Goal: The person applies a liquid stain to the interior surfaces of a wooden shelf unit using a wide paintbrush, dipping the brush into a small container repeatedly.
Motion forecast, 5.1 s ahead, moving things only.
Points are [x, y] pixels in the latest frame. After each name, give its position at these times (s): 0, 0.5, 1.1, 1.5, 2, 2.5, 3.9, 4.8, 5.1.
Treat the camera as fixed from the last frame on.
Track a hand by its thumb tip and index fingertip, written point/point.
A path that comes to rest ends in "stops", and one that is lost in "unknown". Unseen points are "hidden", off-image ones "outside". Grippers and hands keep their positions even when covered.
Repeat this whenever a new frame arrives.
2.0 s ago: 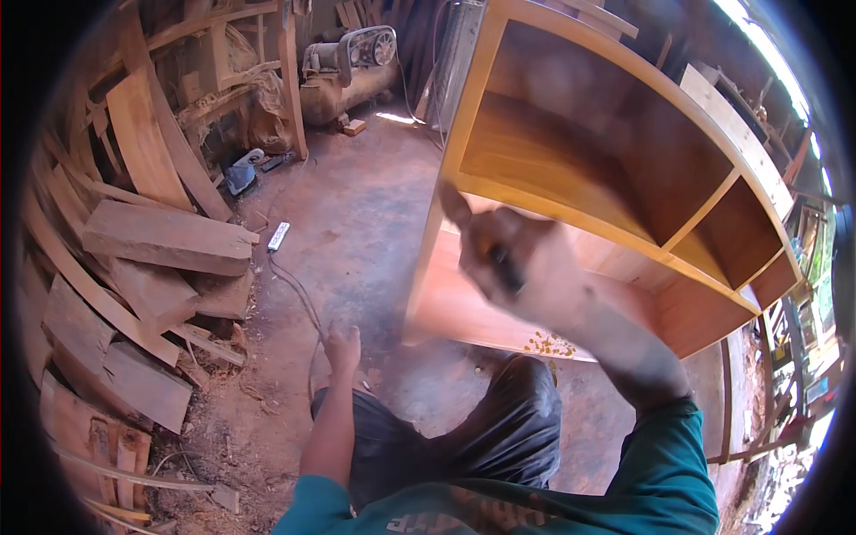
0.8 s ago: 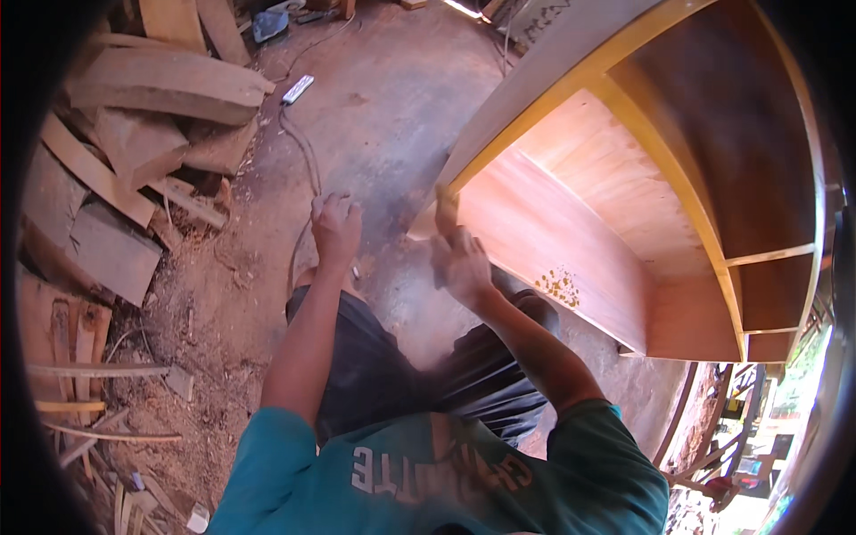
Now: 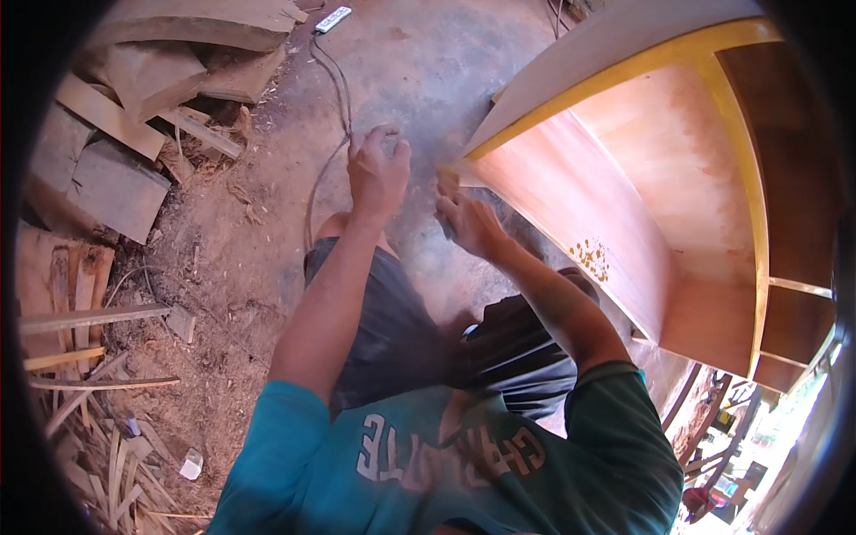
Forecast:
wide paintbrush: [448, 195] [473, 204] [454, 215] [453, 207] [457, 213] [436, 193] [469, 195] [614, 251] [598, 322]
left hand: [399, 142]/[392, 133] [395, 142]/[389, 133] [396, 150]/[390, 139] [399, 153]/[394, 142] [403, 156]/[398, 145] [403, 158]/[396, 147] [387, 146]/[381, 136] [364, 139]/[360, 129] [371, 117]/[372, 108]
right hand: [445, 212]/[448, 208] [452, 218]/[452, 213] [448, 227]/[450, 225] [438, 223]/[437, 216] [453, 231]/[453, 225] [425, 220]/[428, 221] [456, 212]/[459, 210] [598, 263]/[601, 247] [601, 323]/[597, 320]

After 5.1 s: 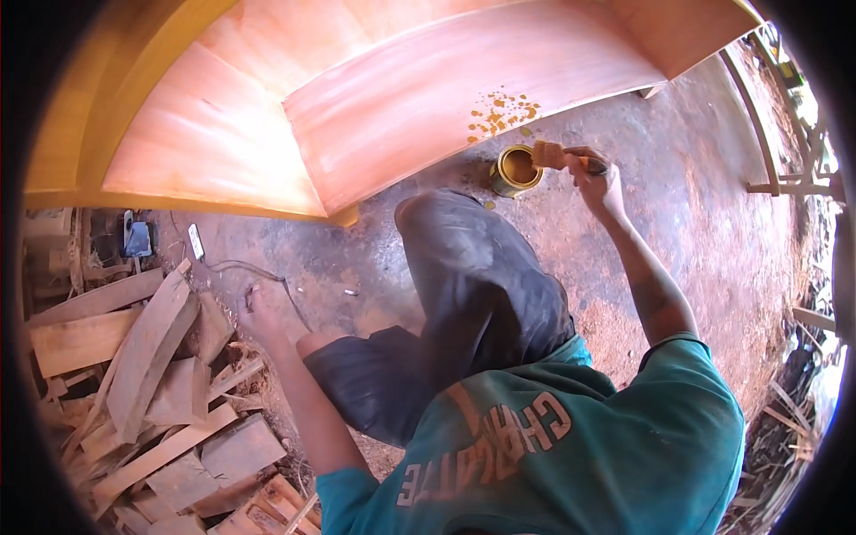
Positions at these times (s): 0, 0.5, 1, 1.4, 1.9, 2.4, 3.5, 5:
wide paintbrush: [567, 159] [549, 168] [567, 181] [492, 91] [377, 81] [300, 87] [316, 110] hidden
left hand: [255, 288]/[251, 281] [290, 279]/[288, 271] [298, 272]/[293, 264] [312, 297]/[299, 284] [386, 386]/[359, 363] [355, 363]/[327, 338] [342, 339]/[315, 313] [331, 350]/[313, 327]
right hand: [568, 158]/[566, 157] [555, 164]/[553, 165] [583, 176]/[578, 178] [536, 84]/[517, 87] outside [307, 77]/[303, 79] [317, 104]/[318, 112] [268, 24]/[258, 33]

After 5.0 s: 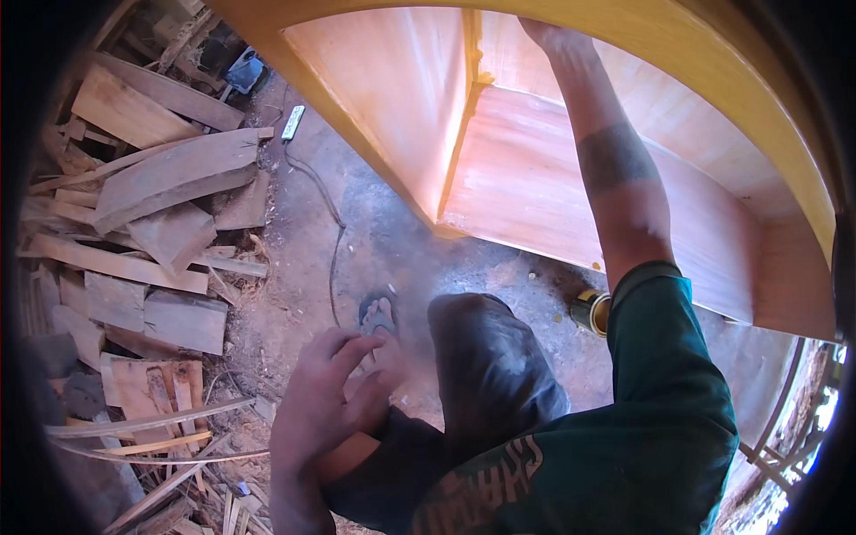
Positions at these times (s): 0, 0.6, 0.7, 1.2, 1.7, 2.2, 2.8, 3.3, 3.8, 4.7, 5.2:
wide paintbrush: hidden hidden [514, 22] [529, 2] [529, 7] [509, 35] [481, 76] [503, 80] [511, 100] [634, 339] [631, 336]
left hand: [378, 373]/[377, 340] [379, 361]/[377, 331] [379, 356]/[377, 325] [383, 354]/[379, 327] [395, 349]/[390, 321] [416, 336]/[414, 306] [397, 329]/[397, 302] [396, 343]/[393, 314] [412, 341]/[411, 308] [421, 315]/[426, 288] [426, 308]/[426, 281]
right hand: [536, 14]/[520, 12] outside [531, 17]/[522, 15] outside outside outside [528, 40]/[508, 38] [502, 88]/[493, 88] [520, 95]/[515, 102] [635, 341]/[637, 334] [638, 337]/[634, 334]

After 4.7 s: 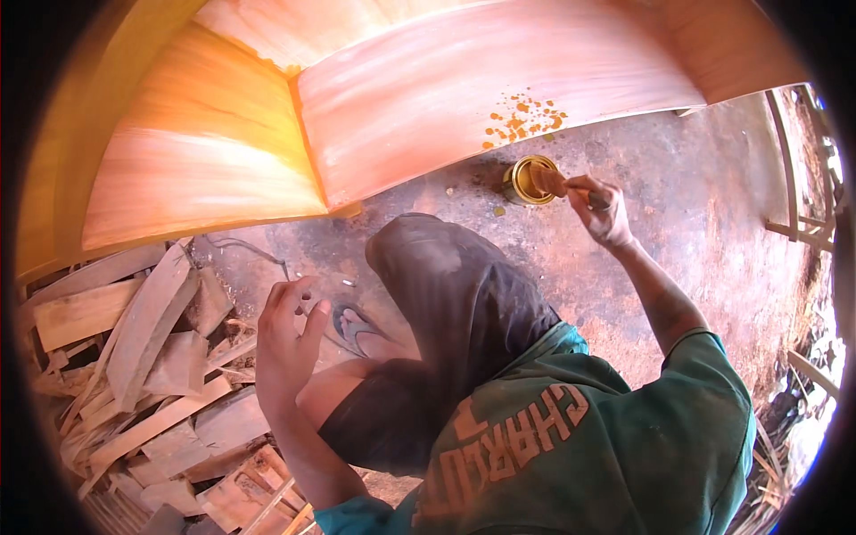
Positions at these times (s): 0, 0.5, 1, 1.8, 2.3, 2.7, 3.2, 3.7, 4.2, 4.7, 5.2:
wide paintbrush: [567, 189] [574, 186] [584, 175] [206, 100] [313, 143] [333, 146] [286, 178] [175, 145] [337, 174] [161, 165] [151, 67]
left hand: [321, 306]/[314, 282] [325, 296]/[317, 275] [311, 295]/[302, 271] [309, 340]/[298, 322] [303, 331]/[293, 315] [301, 320]/[291, 303] [315, 339]/[305, 323] [320, 328]/[309, 311] [329, 332]/[319, 314] [329, 316]/[319, 297] [337, 332]/[328, 309]
right hand: [569, 189]/[567, 181] [580, 183]/[576, 181] [600, 168]/[588, 168] [220, 82]/[215, 104] [311, 136]/[309, 140] [334, 138]/[328, 141] [293, 163]/[285, 169] [204, 100]/[180, 124] [341, 160]/[336, 170] [170, 137]/[155, 159] [172, 46]/[156, 62]

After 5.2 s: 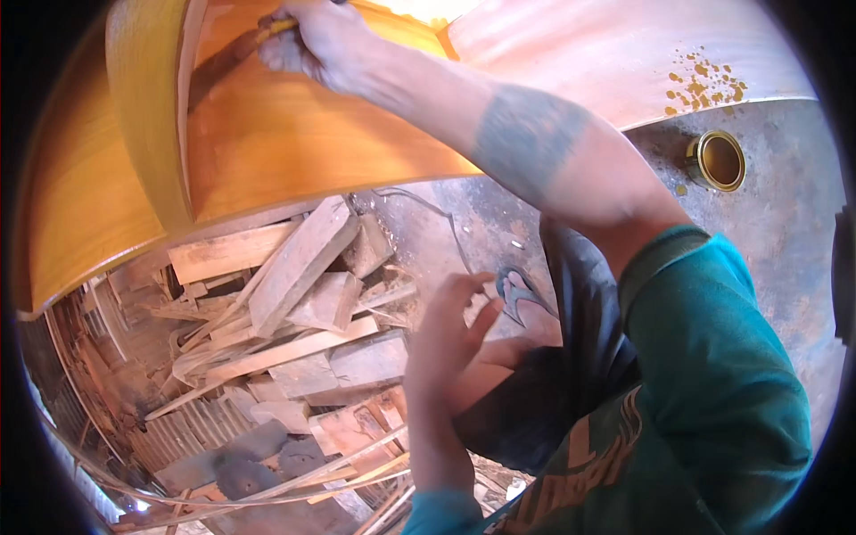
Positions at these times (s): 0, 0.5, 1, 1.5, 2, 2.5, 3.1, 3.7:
wide paintbrush: [262, 35] outside outside [354, 75] [653, 67] [739, 162] [773, 167] [781, 102]
left hand: [497, 303]/[491, 276] [478, 297]/[472, 274] [485, 284]/[477, 261] [503, 281]/[500, 255] [507, 289]/[497, 260] [508, 272]/[498, 242] [503, 290]/[496, 258] [443, 288]/[446, 278]
right hand: [280, 12]/[267, 29] outside outside [355, 61]/[347, 78] [659, 59]/[651, 59] [737, 160]/[735, 156] [781, 164]/[777, 163] unknown

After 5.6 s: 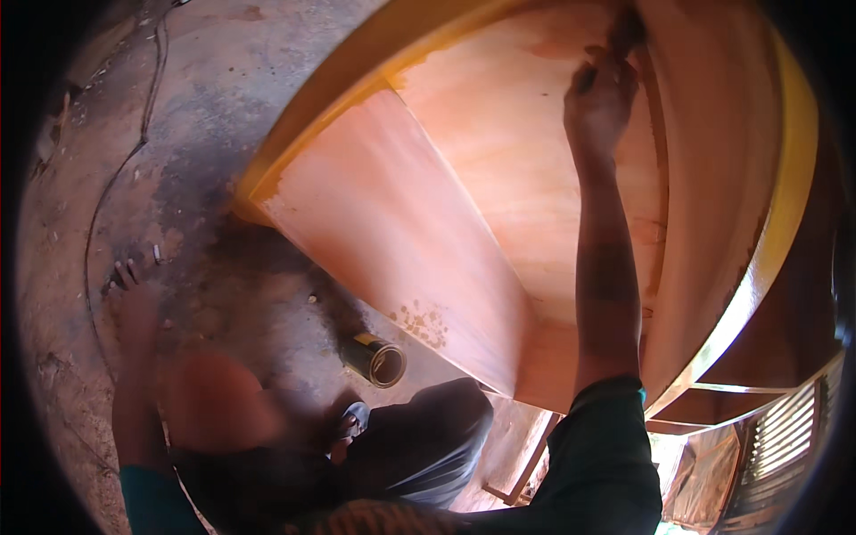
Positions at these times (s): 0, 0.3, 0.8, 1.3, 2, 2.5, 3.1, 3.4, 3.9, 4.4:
wide paintbrush: [609, 56] [425, 116] [411, 119] [519, 280] [513, 266] [602, 87] [580, 86] [491, 97] [431, 113] [523, 105]
left hand: [161, 334]/[126, 265] [167, 331]/[125, 260] [166, 333]/[133, 268] [163, 326]/[125, 263] [152, 325]/[120, 257] [160, 329]/[125, 265] [166, 330]/[135, 274] [166, 331]/[133, 283] [168, 327]/[134, 275] [167, 330]/[140, 286]
right hand: [585, 68]/[586, 48] [430, 108]/[432, 96] [410, 107]/[414, 104] [508, 278]/[510, 272] [509, 272]/[510, 265] [566, 100]/[570, 91] [547, 97]/[549, 93] [487, 103]/[480, 103] [410, 110]/[415, 113] [505, 126]/[503, 126]

